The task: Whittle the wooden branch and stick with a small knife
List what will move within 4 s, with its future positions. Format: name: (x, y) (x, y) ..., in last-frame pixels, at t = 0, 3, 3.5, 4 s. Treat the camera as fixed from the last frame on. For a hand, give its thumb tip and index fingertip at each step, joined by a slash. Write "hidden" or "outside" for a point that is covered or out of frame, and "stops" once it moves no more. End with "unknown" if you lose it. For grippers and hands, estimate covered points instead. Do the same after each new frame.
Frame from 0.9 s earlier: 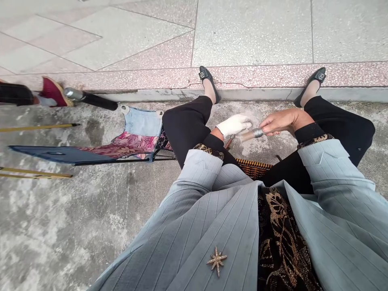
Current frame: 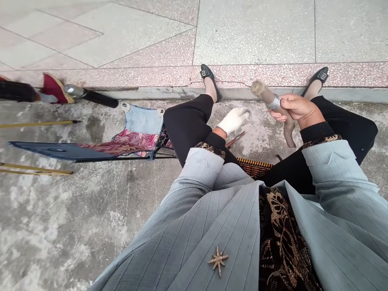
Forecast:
wooden branch with metal band: (277, 105) (267, 122) (264, 118) (275, 100)
right hand: (279, 105)/(271, 113) (262, 122)/(267, 126) (260, 119)/(269, 122) (273, 98)/(269, 107)

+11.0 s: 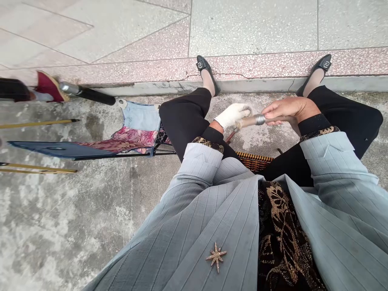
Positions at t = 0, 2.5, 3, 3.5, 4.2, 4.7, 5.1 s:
wooden branch with metal band: (268, 119) (265, 121) (268, 104) (265, 114) (272, 113) (271, 100) (272, 107)
right hand: (264, 118)/(269, 122) (260, 126)/(272, 123) (256, 98)/(263, 105) (258, 114)/(269, 113) (274, 113)/(273, 119) (260, 91)/(267, 102) (271, 106)/(269, 112)

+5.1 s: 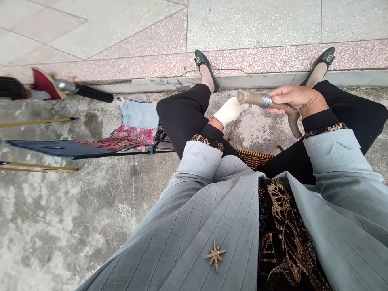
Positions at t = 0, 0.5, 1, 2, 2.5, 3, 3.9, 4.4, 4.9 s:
wooden branch with metal band: (272, 103) (269, 99) (272, 113) (266, 118) (270, 91) (265, 122) (270, 112) (270, 99) (270, 111)
right hand: (271, 101)/(269, 108) (258, 95)/(268, 103) (272, 113)/(273, 117) (263, 119)/(275, 117) (263, 84)/(265, 95) (261, 125)/(273, 122) (270, 111)/(273, 116) (264, 96)/(270, 103) (270, 110)/(272, 116)

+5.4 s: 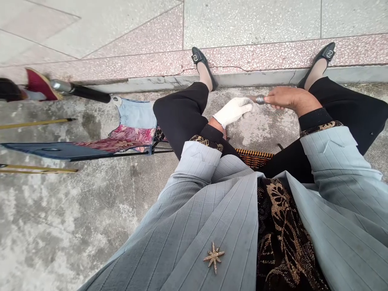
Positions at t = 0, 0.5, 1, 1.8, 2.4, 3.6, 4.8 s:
wooden branch with metal band: (266, 100) (278, 86) (273, 101) (266, 119) (271, 89) (270, 108) (271, 110)
left hand: (252, 108)/(253, 112) (252, 105)/(250, 108) (247, 106)/(248, 109) (244, 98)/(244, 102) (253, 105)/(251, 108) (249, 106)/(249, 108) (248, 99)/(247, 101)
right hand: (261, 102)/(272, 106) (278, 83)/(272, 94) unknown

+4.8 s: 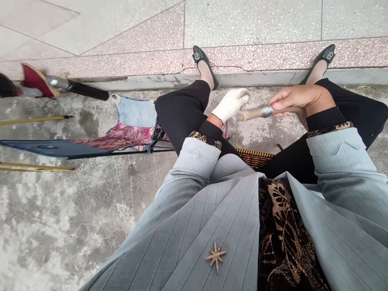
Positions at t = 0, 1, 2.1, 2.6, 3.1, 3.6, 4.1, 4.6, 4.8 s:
wooden branch with metal band: (272, 110) (279, 63) (284, 69) (289, 65) (294, 61) (282, 66) (289, 61) (290, 57) (300, 37)
right hand: (268, 111)/(275, 114) (276, 58)/(279, 71) (283, 64)/(286, 80) unknown

